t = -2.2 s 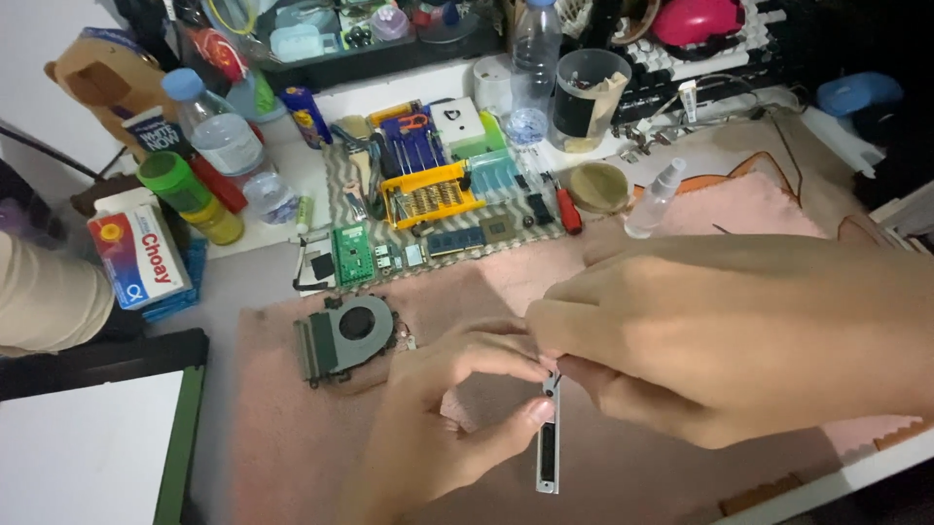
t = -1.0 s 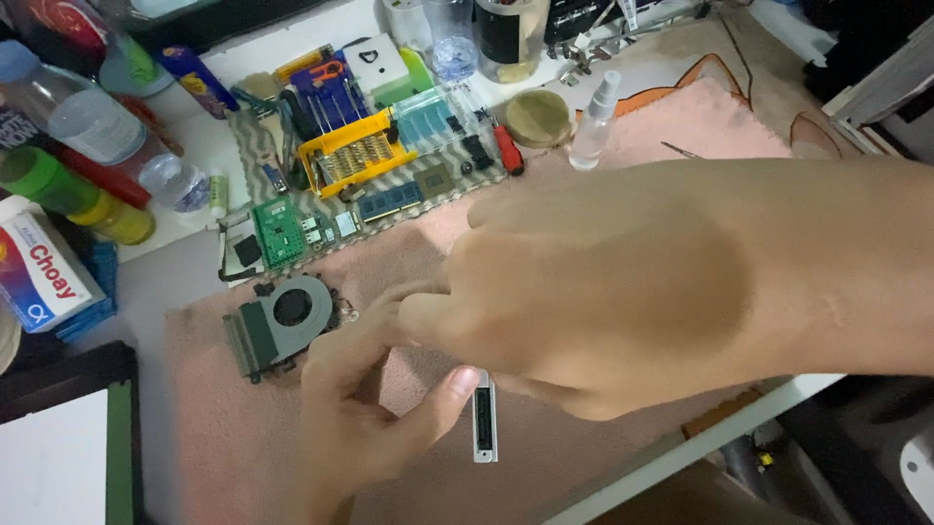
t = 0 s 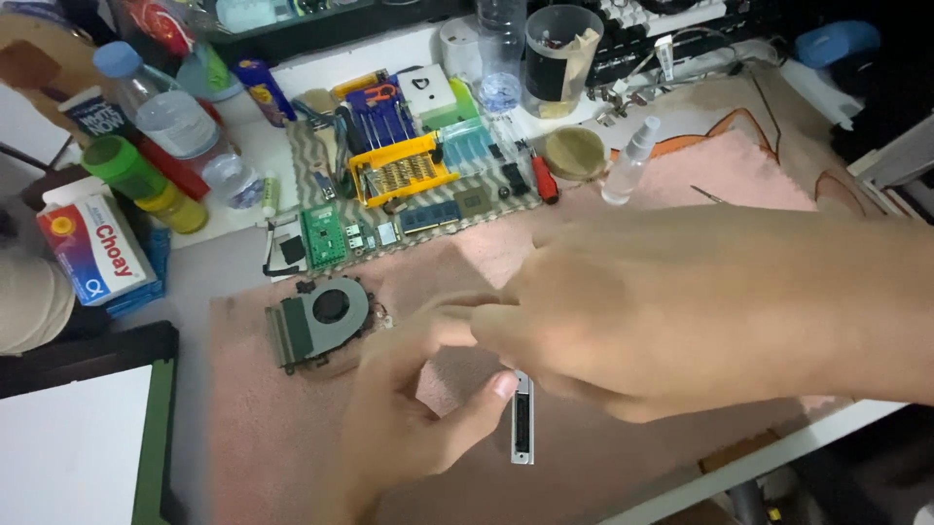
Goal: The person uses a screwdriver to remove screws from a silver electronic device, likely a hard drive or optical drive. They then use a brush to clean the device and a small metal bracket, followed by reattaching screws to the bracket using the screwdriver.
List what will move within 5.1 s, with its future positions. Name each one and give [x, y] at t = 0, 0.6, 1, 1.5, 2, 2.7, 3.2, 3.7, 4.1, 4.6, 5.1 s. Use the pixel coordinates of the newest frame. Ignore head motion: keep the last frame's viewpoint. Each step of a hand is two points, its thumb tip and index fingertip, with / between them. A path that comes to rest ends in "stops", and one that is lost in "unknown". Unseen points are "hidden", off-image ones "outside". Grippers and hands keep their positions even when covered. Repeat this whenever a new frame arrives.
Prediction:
silver slim optical drive: [522, 400] [518, 397] [516, 383] [515, 392] [522, 388] stops
right hand: [603, 314]/[576, 348] [535, 344]/[590, 338] [558, 353]/[529, 342] [499, 368]/[596, 348] [549, 365]/[548, 324] [568, 333]/[581, 338] [634, 281]/[615, 323] [631, 301]/[611, 325] [573, 302]/[626, 317] [549, 347]/[578, 314] [632, 262]/[638, 324]

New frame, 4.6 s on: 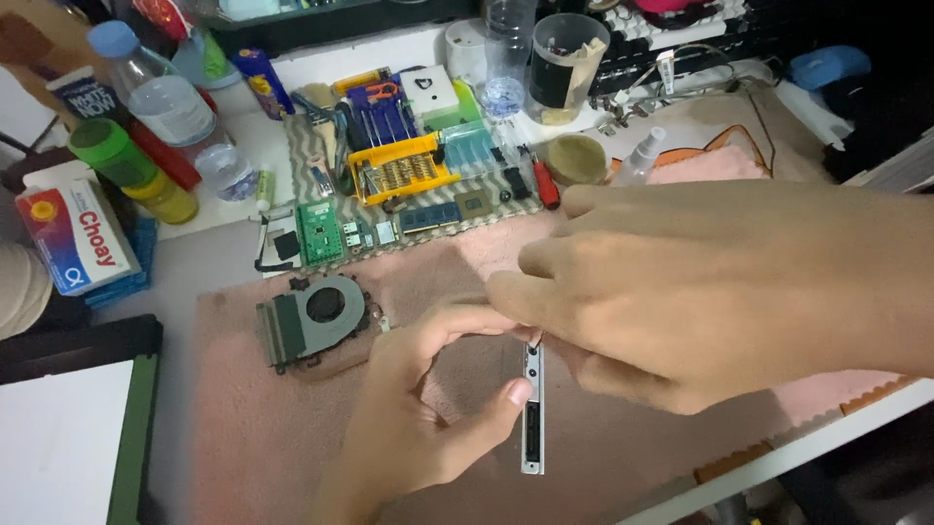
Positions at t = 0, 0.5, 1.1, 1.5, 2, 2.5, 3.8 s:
red-handled screwdriver: [544, 179] [544, 179] [544, 179] [544, 179] [544, 179] [544, 179] [626, 253]
thin metal precision screwdriver: [537, 341] [537, 342] [538, 342] [538, 343] [564, 325] [583, 312] [527, 330]
left hand: [523, 382]/[523, 326] [525, 381]/[523, 327] [521, 383]/[524, 316] [524, 383]/[524, 327] [523, 380]/[520, 318] [547, 433]/[552, 356] [534, 481]/[545, 332]
right hand: [556, 352]/[587, 320] [642, 269]/[647, 331] [535, 362]/[615, 321] [583, 335]/[617, 326] [614, 293]/[618, 336] [595, 315]/[591, 315] [687, 241]/[646, 186]

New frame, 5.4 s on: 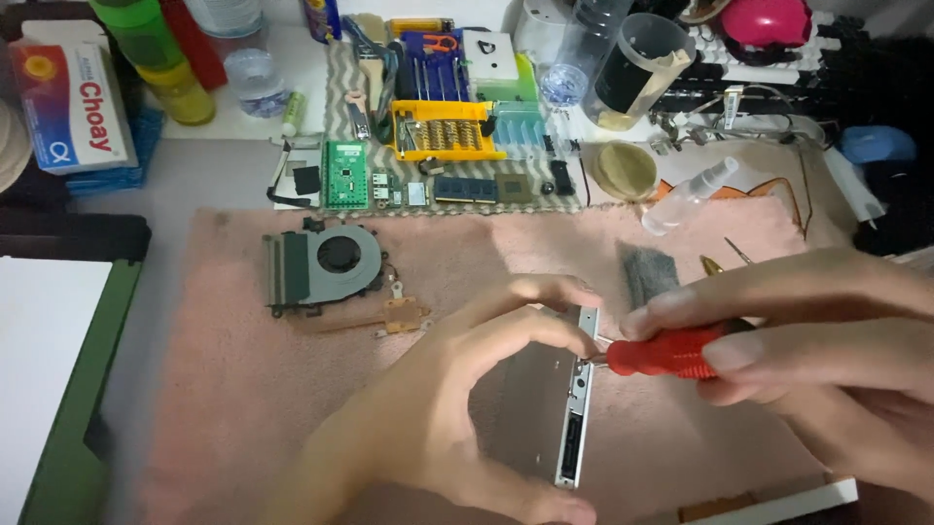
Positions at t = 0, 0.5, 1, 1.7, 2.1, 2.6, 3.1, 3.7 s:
silver slim optical drive: [578, 397] [574, 395] [572, 395] [581, 401] [584, 402] [589, 403] [598, 408] [568, 391]
red-handled screwdriver: hidden hidden [671, 349] [680, 347] [688, 344] [710, 373] [711, 376] [719, 202]
left hand: [575, 520]/[594, 364] [575, 515]/[592, 366] [575, 519]/[587, 368] outside/[591, 371] [589, 524]/[596, 370] [601, 523]/[611, 373] outside/[623, 380] [578, 506]/[577, 307]

